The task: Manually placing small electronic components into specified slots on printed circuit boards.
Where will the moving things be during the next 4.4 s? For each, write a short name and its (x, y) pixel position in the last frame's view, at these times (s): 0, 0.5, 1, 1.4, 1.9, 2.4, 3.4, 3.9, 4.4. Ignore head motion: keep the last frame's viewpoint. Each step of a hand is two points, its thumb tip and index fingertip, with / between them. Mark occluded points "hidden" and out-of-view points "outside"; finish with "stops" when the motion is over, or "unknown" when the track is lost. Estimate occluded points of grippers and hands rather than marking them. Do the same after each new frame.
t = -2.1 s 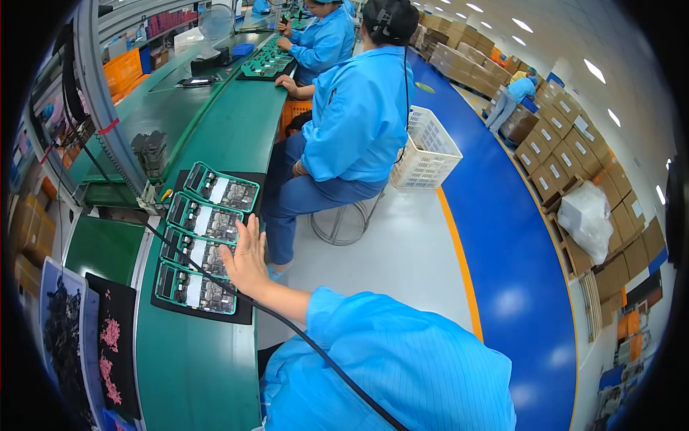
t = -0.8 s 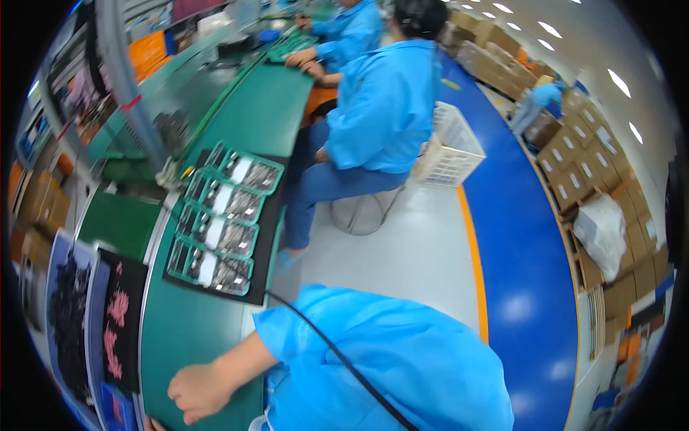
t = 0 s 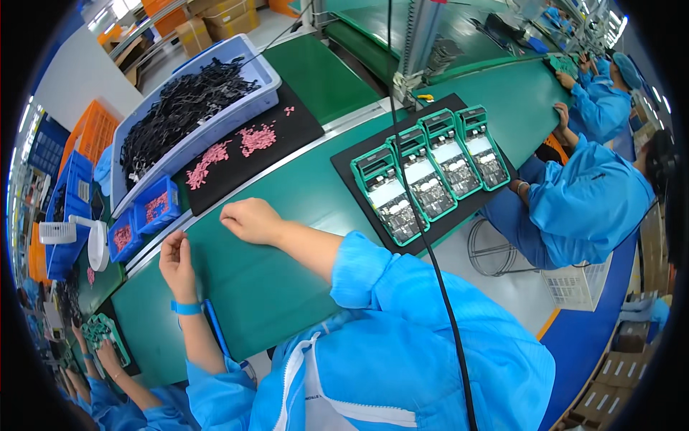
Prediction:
left hand: (183, 239)/(181, 230) (475, 389)/(441, 368) (416, 412)/(391, 389) (273, 160)/(259, 132) (277, 188)/(267, 157) (282, 188)/(254, 151) (253, 162)/(250, 162) (249, 163)/(247, 162) (247, 168)/(246, 166)
right hand: (226, 221)/(226, 220) (235, 217)/(234, 214) (231, 212)/(230, 209) (306, 133)/(303, 126) (295, 141)/(288, 137) (282, 160)/(268, 154) (280, 156)/(283, 154) (283, 154)/(285, 152) (285, 153)/(288, 149)

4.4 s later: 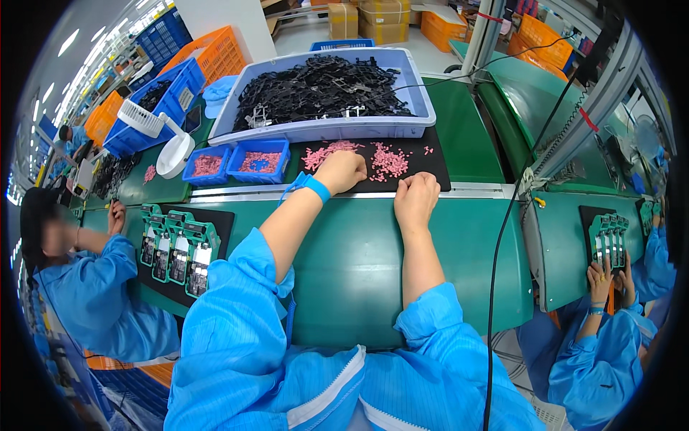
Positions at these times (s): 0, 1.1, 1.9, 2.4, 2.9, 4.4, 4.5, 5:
black tray with four green circuit board housings: (181, 252) (181, 252) (181, 252) (208, 234) (248, 267) (320, 277) stops
left hand: (362, 177)/(362, 174) (364, 195)/(364, 193) (162, 234)/(161, 236) (176, 223)/(176, 221) (205, 279)/(206, 277) (202, 358)/(198, 355) (200, 338)/(196, 335) (331, 238)/(329, 235)
right hand: (402, 183)/(407, 182) (414, 180)/(414, 181) (425, 177)/(426, 178) (333, 228)/(336, 224) (335, 212)/(341, 212) (363, 202)/(356, 196) (364, 203)/(359, 198) (369, 215)/(353, 204)

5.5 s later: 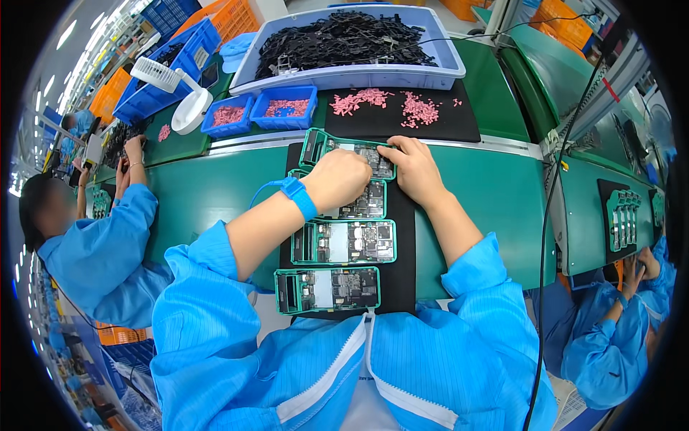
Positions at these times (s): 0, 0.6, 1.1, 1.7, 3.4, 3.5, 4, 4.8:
left hand: (360, 182)/(357, 180) (352, 202)/(354, 195) (261, 194)/(260, 168) (396, 123)/(397, 121) (373, 224)/(369, 222) (373, 225)/(370, 224) (364, 218)/(367, 213) (364, 212)/(363, 207)
right hand: (398, 162)/(383, 149) (412, 139)/(405, 129) (423, 128)/(427, 127) (424, 132)/(424, 132) (415, 202)/(416, 200) (414, 202)/(416, 200) (385, 258)/(388, 255) (374, 282)/(376, 278)

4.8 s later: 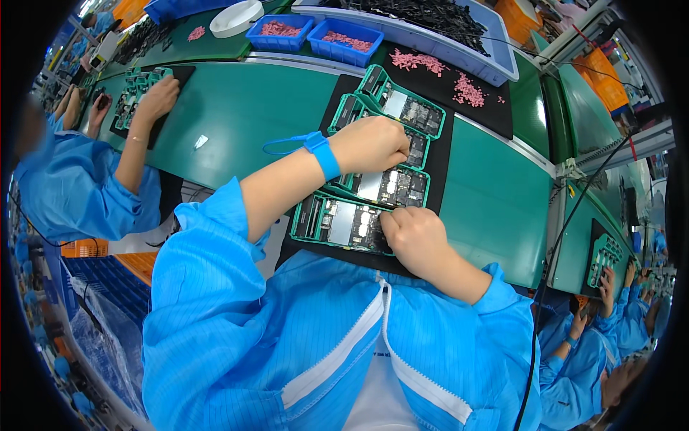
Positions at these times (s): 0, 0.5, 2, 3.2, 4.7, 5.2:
left hand: (401, 159)/(400, 155) (398, 70)/(401, 69) (413, 120)/(411, 119) (406, 125)/(412, 122) (330, 85)/(330, 75) (332, 85)/(333, 75)
right hand: (391, 231)/(394, 228) (410, 186)/(410, 182) (451, 129)/(452, 130) (444, 149)/(445, 149) (427, 174)/(407, 160) (462, 135)/(468, 129)

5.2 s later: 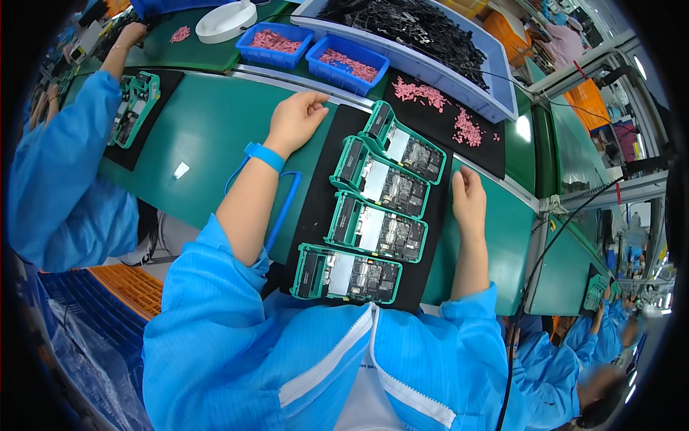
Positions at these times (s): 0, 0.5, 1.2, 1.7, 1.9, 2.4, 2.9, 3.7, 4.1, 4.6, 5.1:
black tray with four green circuit board housings: (368, 210) (378, 211) (510, 265) (516, 263) (529, 264) (558, 292) hidden hidden hidden hidden hidden
left hand: (324, 111)/(325, 99) (320, 107)/(321, 97) (329, 107)/(326, 101) (439, 135)/(436, 133) (438, 134)/(435, 134) (405, 242)/(403, 241) (404, 256)/(401, 250) (389, 234)/(380, 231) (409, 152)/(407, 152) (420, 161)/(413, 162) (415, 163)/(413, 163)
right hand: (455, 174)/(460, 166) (447, 170)/(454, 167) (545, 298)/(546, 300) (530, 296)/(546, 303) (501, 292)/(517, 288) (455, 143)/(458, 142) (441, 125)/(446, 126) (406, 168)/(413, 165) (413, 175)/(421, 175) (419, 178)/(426, 178) (430, 168)/(425, 168)

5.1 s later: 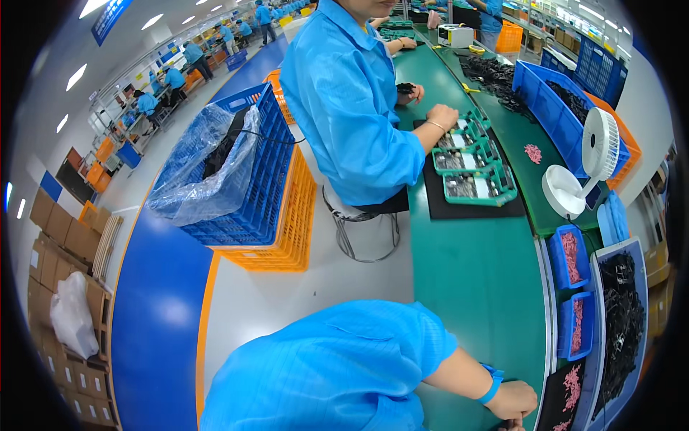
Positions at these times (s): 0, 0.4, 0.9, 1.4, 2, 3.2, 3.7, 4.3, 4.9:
black tray with four green circuit board housings: (469, 165) (469, 165) (469, 165) (469, 165) (469, 165) (476, 357) (463, 425) (474, 423) (471, 429)
left hand: (514, 416)/(514, 415) (511, 419)/(513, 416) (512, 423)/(516, 417) (473, 430)/(476, 425) (484, 172)/(482, 170) (442, 287)/(444, 289) (401, 420)/(393, 418) (414, 416)/(412, 411) (536, 363)/(536, 360)
right hand: (515, 429)/(513, 425) (520, 430)/(517, 427) (519, 430)/(517, 427) (516, 428)/(519, 422) (492, 406)/(489, 404) (521, 412)/(515, 414) (543, 424)/(540, 423) outside outside

